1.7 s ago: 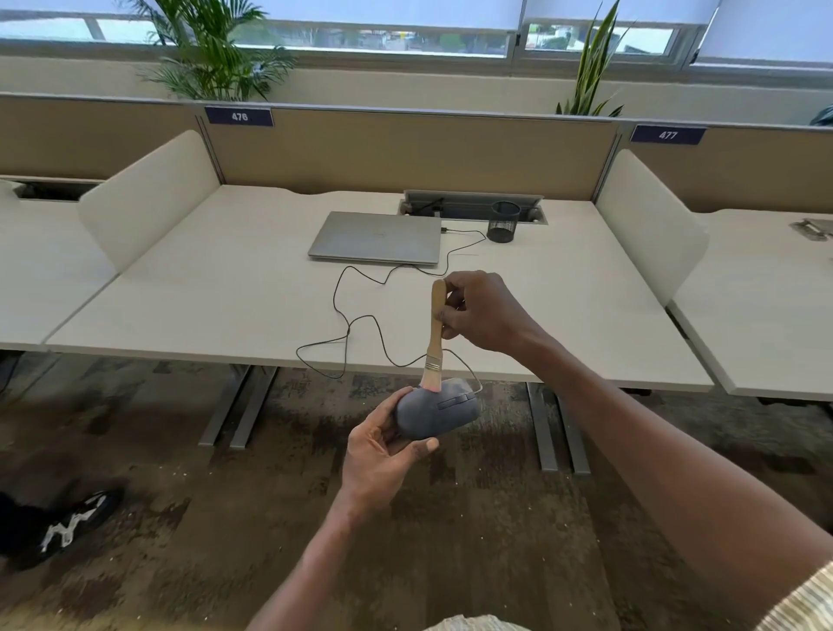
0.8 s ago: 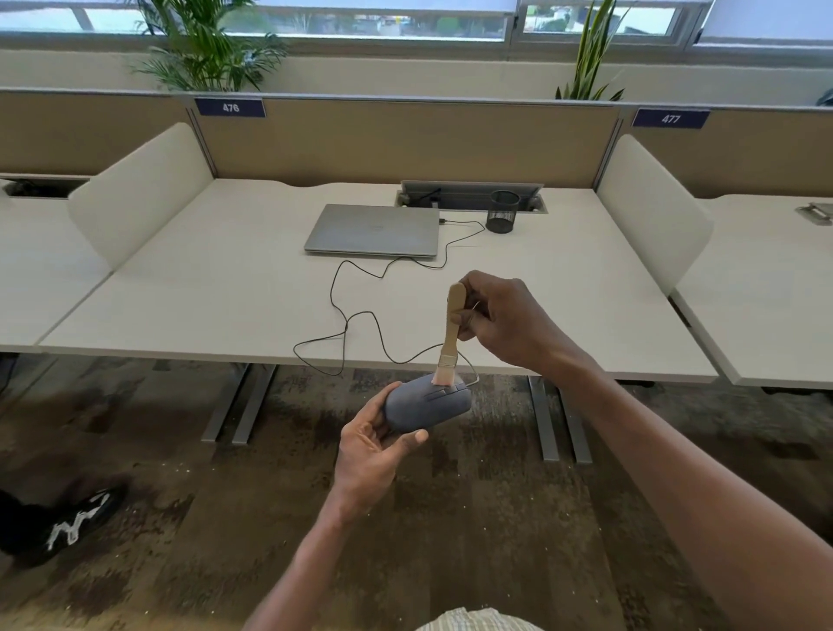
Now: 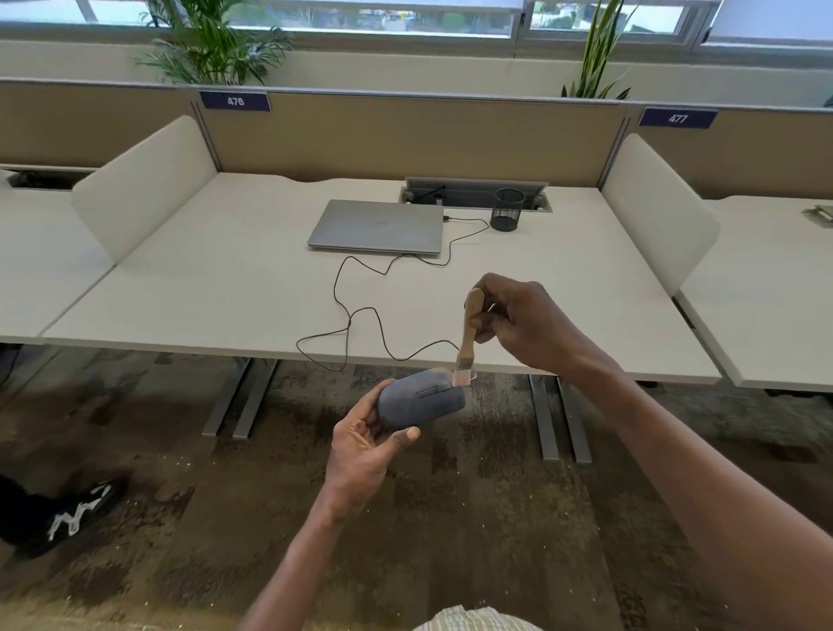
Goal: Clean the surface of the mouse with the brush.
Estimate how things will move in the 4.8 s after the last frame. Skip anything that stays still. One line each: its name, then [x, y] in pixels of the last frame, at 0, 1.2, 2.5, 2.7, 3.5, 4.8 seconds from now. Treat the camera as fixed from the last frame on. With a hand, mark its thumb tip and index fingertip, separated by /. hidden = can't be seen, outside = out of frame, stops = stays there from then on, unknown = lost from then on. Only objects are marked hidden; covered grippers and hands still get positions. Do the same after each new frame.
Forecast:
dark gray wired mouse: [420, 398] [429, 414] [430, 409] [428, 409] [424, 396] [421, 382]
small wooden-handled brush: [467, 338] [451, 334] [451, 337] [472, 323] [461, 328] [430, 319]
left hand: [415, 435]/[392, 384] [419, 453]/[398, 398] [423, 447]/[402, 391] [422, 445]/[398, 393] [418, 432]/[395, 380] [422, 408]/[394, 366]
right hand: [494, 315]/[474, 312] [479, 312]/[461, 308] [459, 308]/[465, 305] [478, 295]/[485, 292] [467, 308]/[469, 298] [439, 302]/[436, 289]

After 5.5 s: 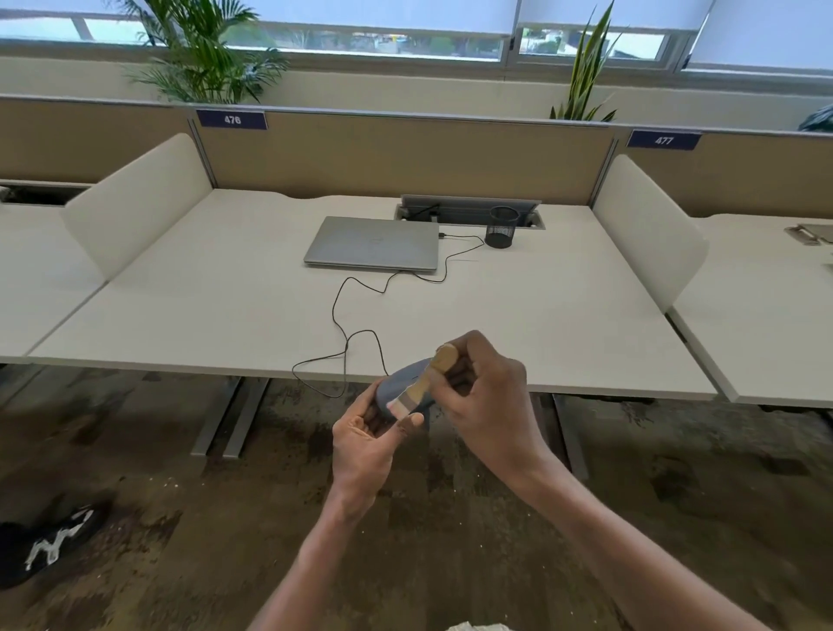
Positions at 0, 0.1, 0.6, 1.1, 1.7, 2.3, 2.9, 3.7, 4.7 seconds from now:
dark gray wired mouse: [409, 388] [411, 387] [409, 386] [413, 387] [419, 385] [418, 389] [414, 393] [414, 404] [416, 394]
small wooden-handled brush: [422, 383] [441, 379] [483, 358] [495, 340] [463, 327] [466, 315] [432, 343] [460, 331] [496, 338]
left hand: [419, 415]/[390, 379] [417, 419]/[387, 379] [411, 420]/[383, 379] [412, 421]/[382, 378] [419, 419]/[392, 374] [414, 427]/[389, 378] [418, 425]/[387, 378] [413, 440]/[390, 387] [414, 432]/[387, 385]
right hand: [431, 369]/[443, 361] [452, 367]/[465, 360] [492, 347]/[502, 331] [505, 325]/[515, 302] [493, 309]/[473, 288] [504, 302]/[483, 287] [461, 317]/[438, 303] [473, 308]/[478, 310] [514, 321]/[517, 304]

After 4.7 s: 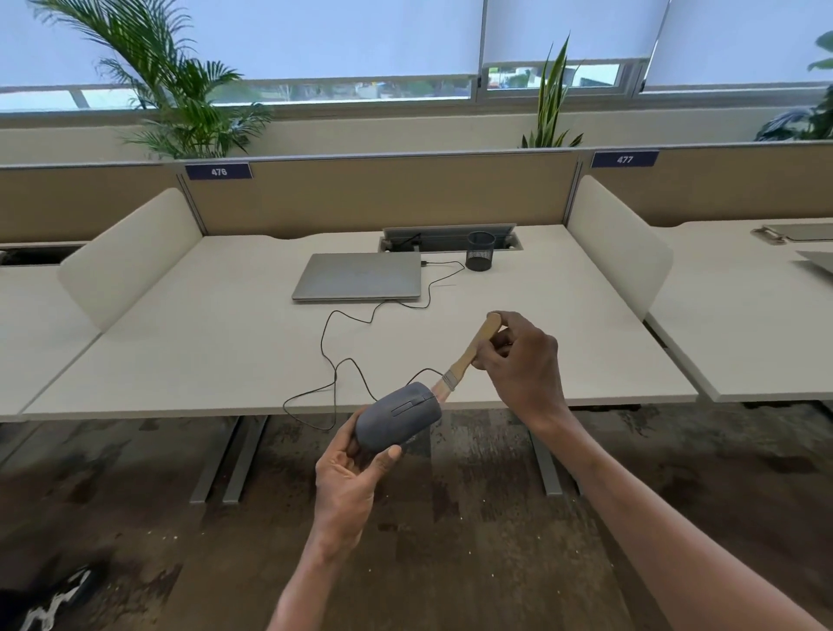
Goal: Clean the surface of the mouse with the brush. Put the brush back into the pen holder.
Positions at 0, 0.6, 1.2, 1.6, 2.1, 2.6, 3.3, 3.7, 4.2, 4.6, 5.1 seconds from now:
dark gray wired mouse: [397, 418] [393, 404] [471, 391] [494, 360] [467, 300] [461, 281] [473, 283] [471, 291] [469, 293] [472, 283] [482, 291]
small wooden-handled brush: [467, 356] [517, 356] [580, 389] [578, 375] [544, 303] [521, 245] [491, 219] [483, 240] [481, 243] [485, 235] [485, 235]
left hand: [397, 454]/[370, 411] [392, 438]/[362, 401] [499, 414]/[447, 404] [523, 375]/[469, 375] [486, 312]/[452, 310] [475, 295]/[449, 289] [491, 297]/[467, 288] [490, 304]/[466, 294] [488, 306]/[463, 297] [488, 292]/[466, 289] [496, 305]/[474, 297]
right hand: [482, 339]/[484, 324] [533, 342]/[537, 327] [591, 375]/[595, 364] [585, 369]/[590, 357] [553, 302]/[553, 295] [534, 240]/[530, 238] [503, 207]/[500, 211] [492, 224]/[487, 228] [485, 228]/[488, 222] [498, 258]/[494, 261] [493, 295]/[487, 289]

